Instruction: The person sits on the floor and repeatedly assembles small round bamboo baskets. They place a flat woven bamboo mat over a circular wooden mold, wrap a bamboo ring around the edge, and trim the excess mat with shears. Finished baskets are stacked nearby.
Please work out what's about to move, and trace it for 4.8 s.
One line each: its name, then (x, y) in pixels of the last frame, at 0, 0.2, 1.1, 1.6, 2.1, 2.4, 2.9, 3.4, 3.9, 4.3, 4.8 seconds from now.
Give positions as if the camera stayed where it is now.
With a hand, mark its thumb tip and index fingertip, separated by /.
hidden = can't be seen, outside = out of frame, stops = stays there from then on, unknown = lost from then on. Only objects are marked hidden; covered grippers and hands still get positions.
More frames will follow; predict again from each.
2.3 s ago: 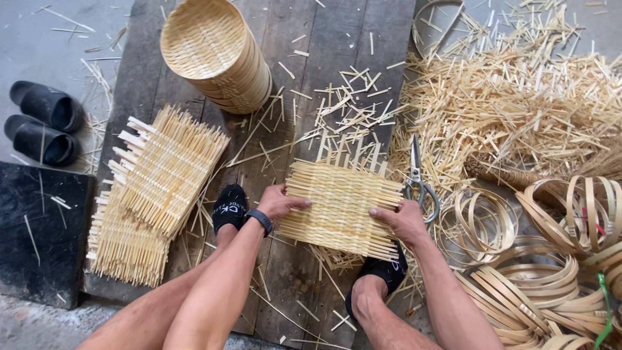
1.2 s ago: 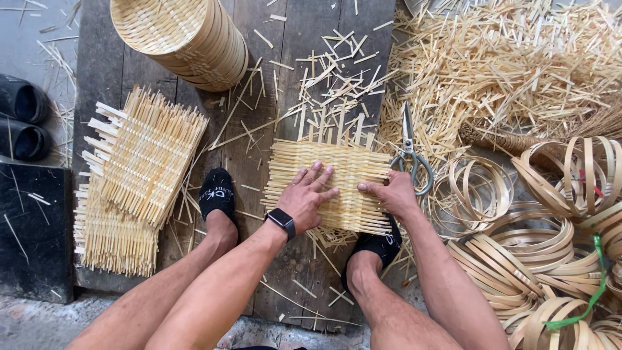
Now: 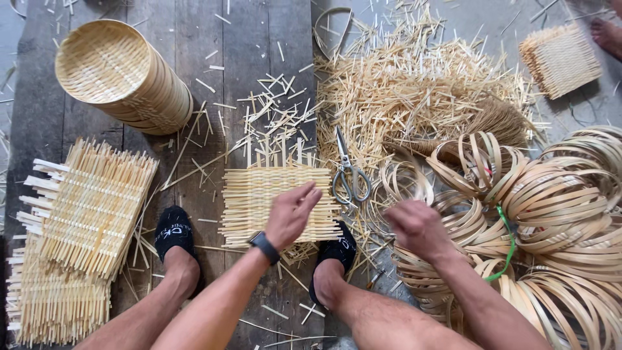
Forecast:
bamboo ring: hidden (346, 224) (333, 280) (294, 209) (287, 223) (287, 230) (289, 199) stops
left hand: (316, 192)/(318, 185) (307, 184)/(320, 180) (269, 182)/(279, 231) (239, 169)/(251, 182) (246, 178)/(242, 200) (248, 178)/(245, 196) (257, 191)/(255, 187) (261, 195)/(258, 190) (262, 196)/(259, 192) (261, 196)/(257, 190) (258, 200)/(254, 194)
right hand: (386, 216)/(386, 215) (342, 239)/(344, 221) (290, 225)/(296, 221) (351, 166)/(337, 190) (325, 170)/(335, 196) (313, 180)/(326, 207) (320, 193)/(322, 191) stops

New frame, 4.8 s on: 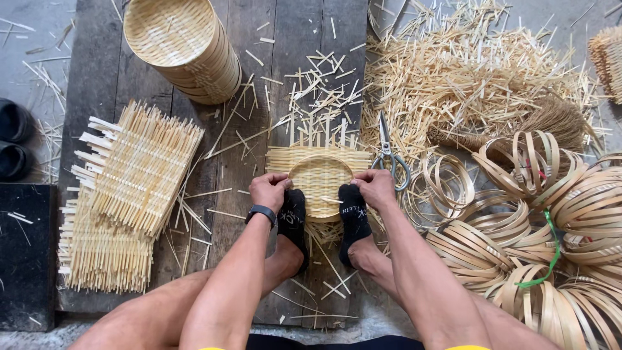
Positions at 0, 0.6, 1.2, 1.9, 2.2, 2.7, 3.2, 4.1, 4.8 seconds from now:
woven bamboo mat: (320, 182) (328, 157) (321, 160) (320, 172) (317, 175) (320, 180) (319, 184) (320, 170) (328, 174)
bamboo ring: (321, 187) (326, 174) (319, 174) (317, 182) (315, 185) (316, 183) hidden hidden hidden
metal shears: (387, 154) (387, 154) (387, 154) (387, 154) (387, 154) (387, 154) (381, 153) (402, 174) (364, 189)
round wooden mold: hidden hidden hidden hidden hidden hidden (308, 185) (315, 178) (322, 180)
left hand: (289, 182)/(285, 176) (322, 148)/(322, 145) (319, 147)/(317, 148) (316, 146)/(311, 154) (315, 148)/(310, 158) (323, 167)/(311, 158) (288, 208)/(293, 198) (312, 202)/(324, 162) (336, 204)/(318, 168)
right hand: (353, 182)/(357, 179) (307, 199)/(306, 167) (323, 149)/(321, 145) (331, 142)/(329, 158) (329, 145)/(327, 163) (436, 124)/(436, 138) (379, 189)/(388, 179) (380, 190)/(379, 190) (367, 206)/(382, 191)

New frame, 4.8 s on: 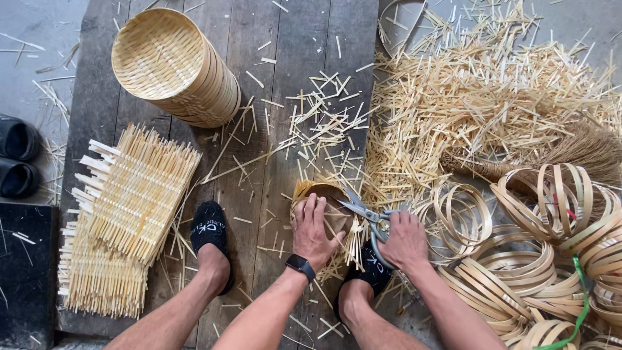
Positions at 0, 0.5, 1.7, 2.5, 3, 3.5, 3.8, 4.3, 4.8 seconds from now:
metal shears: (373, 218) (365, 207) (371, 210) (376, 207) (374, 207) (373, 206) (357, 200) (359, 201) (370, 204)
left hand: (340, 234)/(321, 197) (334, 237)/(326, 196) (322, 229)/(312, 190) (328, 234)/(304, 190) (334, 234)/(314, 193) (319, 239)/(323, 194) (315, 238)/(328, 197) (326, 230)/(314, 187) (317, 234)/(320, 190)
right hand: (376, 235)/(394, 220) (377, 215)/(392, 213) (386, 215)/(395, 213) (383, 221)/(399, 206) (390, 211)/(395, 210) (386, 208)/(396, 209) (383, 202)/(385, 203) (381, 209)/(385, 204) (376, 218)/(391, 201)

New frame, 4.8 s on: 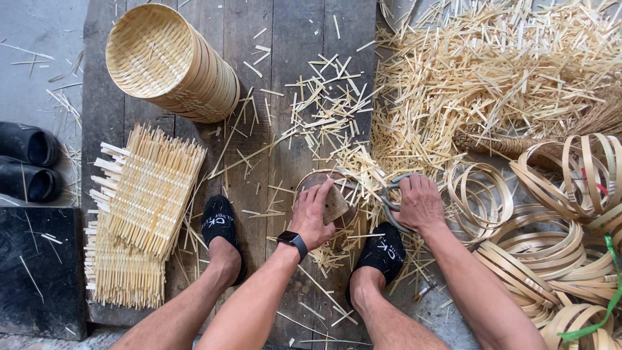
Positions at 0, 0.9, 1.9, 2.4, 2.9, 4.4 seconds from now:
bamboo ring: hidden hidden hidden (336, 213) (337, 209) (321, 197)
metal shears: (383, 191) (388, 194) (416, 163) stops
round wooden mold: (328, 202) (328, 207) (335, 219) (335, 214) (336, 207) (348, 212)
left hand: (329, 224)/(329, 179) (322, 230)/(344, 196) (346, 184)/(340, 180) (308, 204)/(303, 199) (308, 214)/(306, 210) (296, 178)/(305, 189)
right hand: (390, 205)/(406, 185) (399, 197)/(405, 193) (361, 204)/(365, 202) (360, 217)/(367, 219) (364, 221)/(365, 223) (356, 220)/(354, 200)

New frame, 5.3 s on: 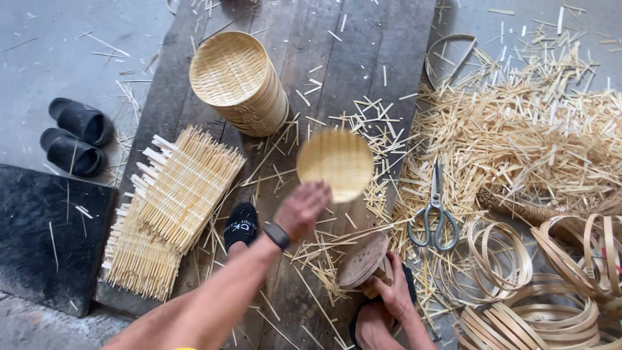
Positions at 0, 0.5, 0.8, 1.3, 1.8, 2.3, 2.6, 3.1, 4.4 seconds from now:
woven bamboo mat: (335, 165) (222, 61) stops
bamboo ring: (335, 165) (222, 61) stops
round wooden mold: (364, 262) (365, 259) (365, 258) (355, 230) (334, 221) (334, 221) (334, 221) (334, 221) hidden
woven bamboo mat: (190, 187) (190, 187) (190, 187) (190, 187) (190, 187) (193, 179) (192, 185) (307, 190) (349, 209)
left hand: (317, 199)/(330, 193) (218, 101)/(233, 93) (217, 105)/(233, 96) (327, 207)/(332, 211) (243, 188)/(227, 171) (209, 211)/(192, 202) (179, 196)/(176, 199) (282, 221)/(291, 209) (314, 204)/(310, 197)
right hand: (371, 281)/(383, 251) (376, 273)/(384, 247) (376, 271)/(384, 246) (384, 243)/(366, 222) (373, 252)/(368, 252) (375, 251)/(370, 249) (379, 248)/(372, 245) (408, 233)/(378, 235) (407, 216)/(415, 206)

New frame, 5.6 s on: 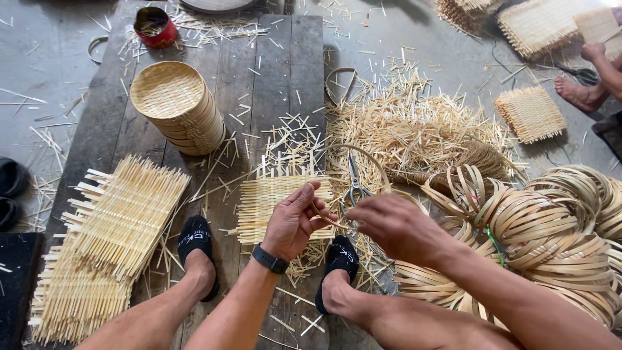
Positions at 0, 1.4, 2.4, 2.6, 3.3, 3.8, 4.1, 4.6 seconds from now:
woven bamboo mat: (277, 206) (277, 206) (277, 206) (277, 206) (277, 206) (294, 200) (295, 205) (295, 207)
bamboo ring: (350, 187) (342, 269) (304, 216) (302, 211) (293, 212) (303, 200) (298, 204) (296, 208)
left hand: (304, 188)/(318, 185) (297, 182)/(302, 224) (266, 179)/(263, 196) (267, 183)/(263, 201) (264, 207)/(262, 206) (274, 223)/(272, 218) (272, 223)/(268, 220) (213, 201)/(198, 202)
right hand: (366, 228)/(344, 212) (310, 220)/(315, 214) (340, 178)/(337, 198) (339, 174)/(345, 194) (321, 207)/(323, 203) (327, 202)/(328, 200) stops

